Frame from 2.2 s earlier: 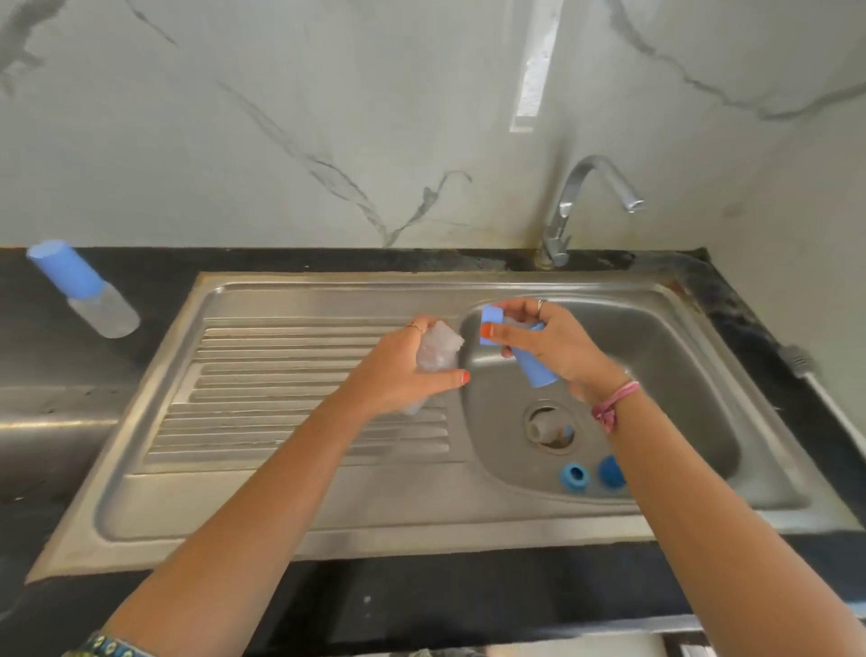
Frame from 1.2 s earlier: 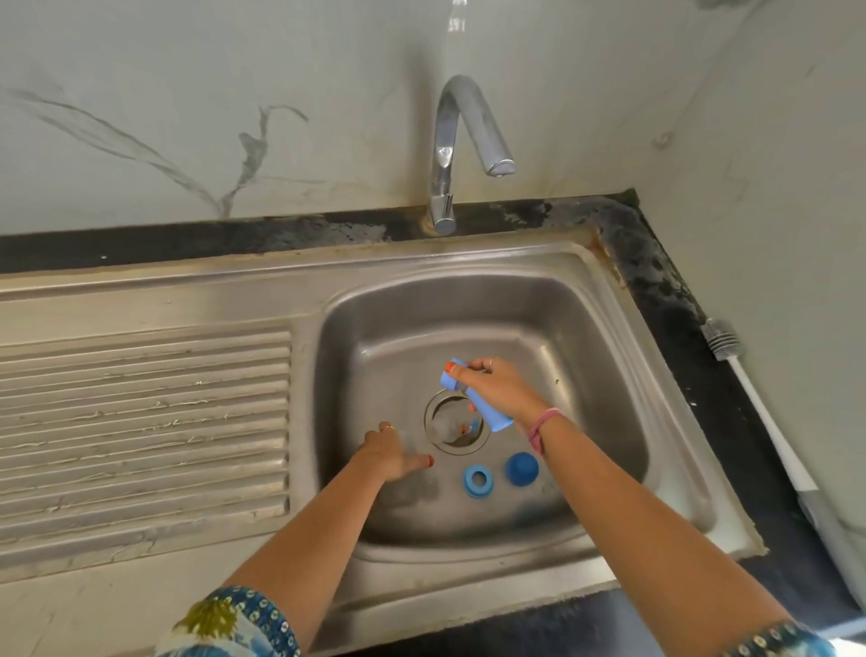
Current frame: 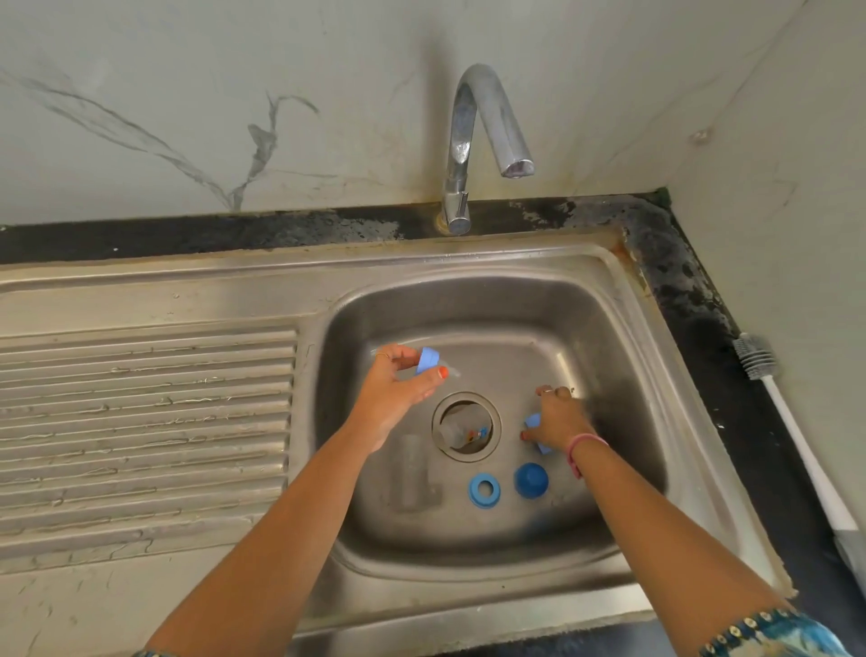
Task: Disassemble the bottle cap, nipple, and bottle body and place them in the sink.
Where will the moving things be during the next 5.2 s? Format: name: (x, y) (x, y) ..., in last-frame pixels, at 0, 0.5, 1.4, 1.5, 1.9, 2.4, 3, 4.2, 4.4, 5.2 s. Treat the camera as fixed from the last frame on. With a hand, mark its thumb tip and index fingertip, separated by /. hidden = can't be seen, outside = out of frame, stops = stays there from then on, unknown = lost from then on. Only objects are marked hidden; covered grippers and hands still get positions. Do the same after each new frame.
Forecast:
light blue bottle cap: (539, 432) (524, 441) stops
light blue screw ring: (428, 360) (420, 360) (378, 372) (374, 372) (361, 378) (358, 377) (367, 385) (398, 389) (398, 395) (389, 407)
clear silicone nipple: (449, 371) (445, 368) (390, 387) (386, 387) (376, 379) (371, 373) (386, 392) (448, 381) (438, 388) hidden
left hand: (445, 369)/(423, 354) (426, 365)/(428, 335) (376, 371)/(382, 341) (372, 372)/(379, 346) (359, 383)/(367, 342) (373, 361)/(374, 335) (363, 367)/(385, 347) (404, 406)/(397, 377) (390, 411)/(393, 379) (347, 364)/(355, 347)
right hand: (523, 433)/(540, 395) (454, 370)/(442, 362) (386, 378)/(385, 354) (387, 378)/(384, 353) (376, 373)/(367, 356) (372, 381)/(363, 345) (384, 379)/(362, 354) (444, 386)/(442, 372) (445, 387)/(433, 381) (410, 348)/(396, 343)

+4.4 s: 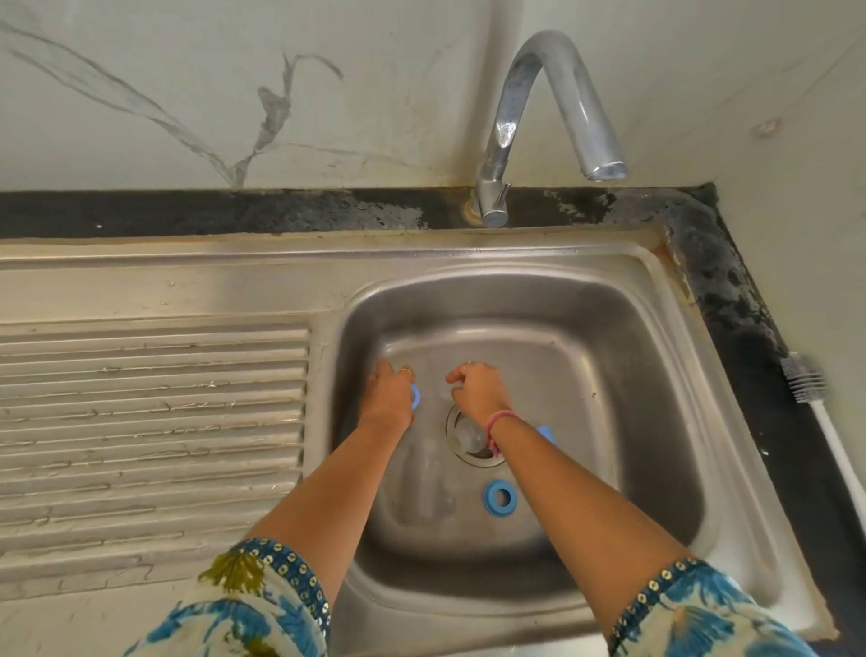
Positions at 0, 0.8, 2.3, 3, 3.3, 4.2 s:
clear silicone nipple: (453, 389) hidden hidden hidden outside hidden
left hand: (403, 413)/(406, 377) (368, 374)/(377, 354) outside outside outside outside
right hand: (463, 390)/(449, 381) (434, 353)/(418, 346) outside outside outside outside/(399, 599)

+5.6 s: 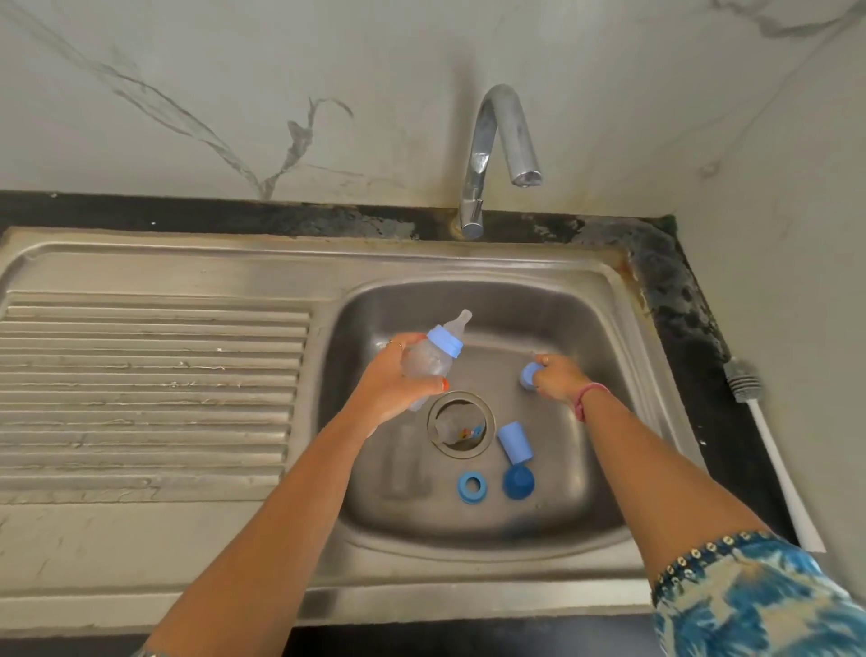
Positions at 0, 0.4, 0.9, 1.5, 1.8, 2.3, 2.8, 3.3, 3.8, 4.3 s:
wide clear baby bottle body: (424, 364) (432, 359) (443, 351) (458, 334) (474, 342) (497, 373) (470, 330) (474, 338) (476, 339) (464, 358)
light blue screw ring: (445, 341) (457, 340) (472, 323) (498, 320) (514, 309) (528, 313) (489, 289) (498, 302) (535, 313) (548, 333)
clear silicone nipple: (460, 322) (471, 324) (489, 308) (517, 308) (526, 292) (544, 289) (503, 263) (517, 283) (558, 308) (567, 330)
left hand: (449, 381)/(427, 338) (458, 379)/(437, 334) (463, 372)/(433, 328) (454, 362)/(448, 310) (486, 365)/(456, 333) (515, 399)/(544, 402) (481, 378)/(473, 354) (486, 381)/(466, 344) (486, 383)/(465, 343) (480, 370)/(455, 337)
right hand: (537, 377)/(538, 356) (540, 372)/(542, 349) (457, 322)/(451, 325) (477, 298)/(448, 312) (468, 298)/(468, 307) (497, 312)/(466, 314) (509, 301)/(483, 278) (488, 292)/(485, 292) (541, 318)/(540, 293) (550, 327)/(553, 319)

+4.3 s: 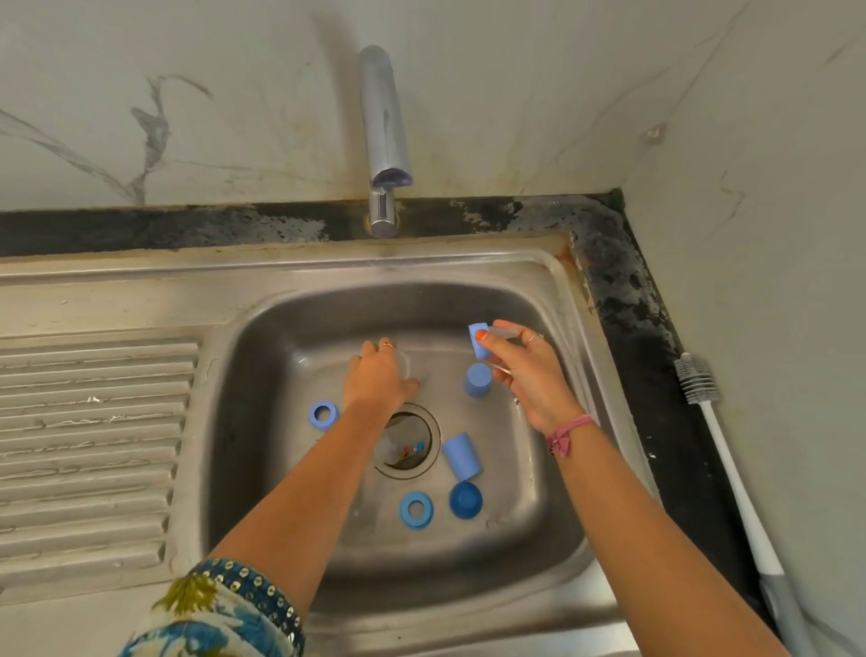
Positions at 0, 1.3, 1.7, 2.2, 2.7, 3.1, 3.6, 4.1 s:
light blue screw ring: (480, 340) (393, 401) (343, 444) (274, 460) (258, 459) (244, 478) (267, 449) (289, 470)
clear silicone nipple: (502, 335) (426, 397) (380, 440) (311, 460) (274, 461) (261, 485) (283, 462) (303, 477)
left hand: (416, 381)/(388, 345) (407, 437)/(392, 369) (346, 470)/(363, 410) (282, 466)/(300, 431) (223, 485)/(275, 429) (264, 480)/(283, 438) (268, 458)/(283, 419) (279, 490)/(298, 430)
right hand: (481, 334)/(488, 323) (419, 402)/(413, 375) (369, 462)/(376, 430) (303, 456)/(314, 441) (306, 463)/(295, 411) (249, 515)/(250, 436) (279, 463)/(277, 418) (287, 469)/(294, 437)

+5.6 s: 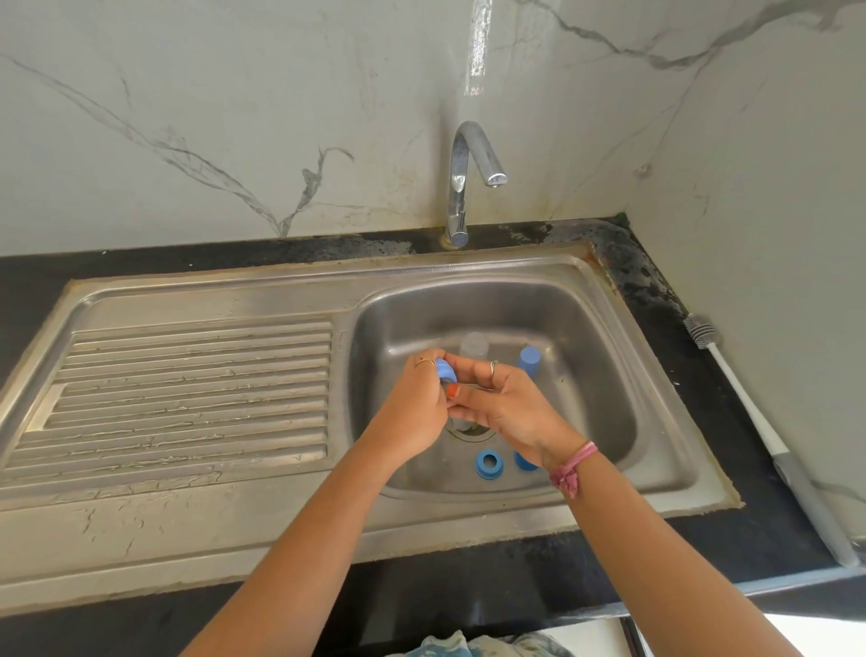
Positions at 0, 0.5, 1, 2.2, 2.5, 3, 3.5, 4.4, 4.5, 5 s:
light blue screw ring: (444, 371) (448, 370) (462, 362) (446, 350) (435, 354) stops
clear silicone nipple: hidden (452, 386) (468, 368) (403, 344) (402, 345) hidden hidden (403, 361) stops
left hand: (440, 381)/(453, 378) (449, 385)/(438, 343) (470, 367)/(469, 341) (409, 347)/(406, 344) (397, 347)/(404, 346) (396, 349)/(397, 347) (397, 355)/(398, 346) (421, 384)/(425, 380) (423, 395)/(421, 385) (417, 392)/(408, 380)
right hand: (446, 391)/(435, 360) (452, 386)/(444, 360) (465, 362)/(460, 344) (448, 354)/(446, 338) (442, 346)/(435, 342) (433, 334)/(430, 335) (431, 340)/(429, 338) (500, 394)/(501, 405) (502, 407)/(508, 419) (445, 469)/(444, 453)

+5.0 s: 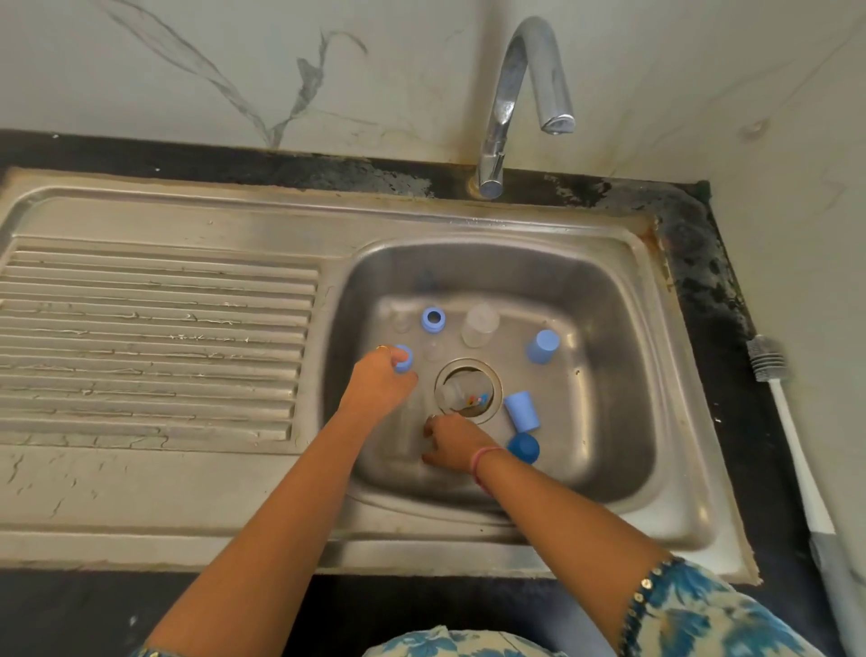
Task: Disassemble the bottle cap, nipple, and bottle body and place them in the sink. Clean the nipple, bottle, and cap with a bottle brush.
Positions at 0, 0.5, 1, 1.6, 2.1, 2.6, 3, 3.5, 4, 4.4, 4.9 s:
clear silicone nipple: (430, 447) (450, 420) (458, 395) (463, 392) hidden hidden hidden hidden (490, 259) (498, 254) (499, 238)
grey and white bottle brush: (812, 494) (812, 494) (812, 494) (812, 494) (811, 495) (718, 404) (609, 360) (594, 362) (603, 372) (631, 366) (632, 352)
left hand: (409, 371)/(401, 352) (406, 372)/(406, 359) (485, 428)/(462, 372) (485, 396)/(480, 379) (480, 385)/(475, 335) (491, 270)/(488, 217) (507, 206)/(515, 155) (475, 210)/(478, 166) (496, 249)/(506, 251) (503, 230)/(511, 244) (514, 225)/(520, 232)
right hand: (428, 453)/(431, 432) (444, 436)/(441, 427) (462, 413)/(457, 399) (559, 390)/(561, 384) (748, 430)/(787, 413) (703, 362)/(708, 347) (590, 314)/(583, 321) (565, 319)/(561, 295) (568, 341)/(562, 330) (589, 337)/(579, 306) (594, 319)/(580, 279)

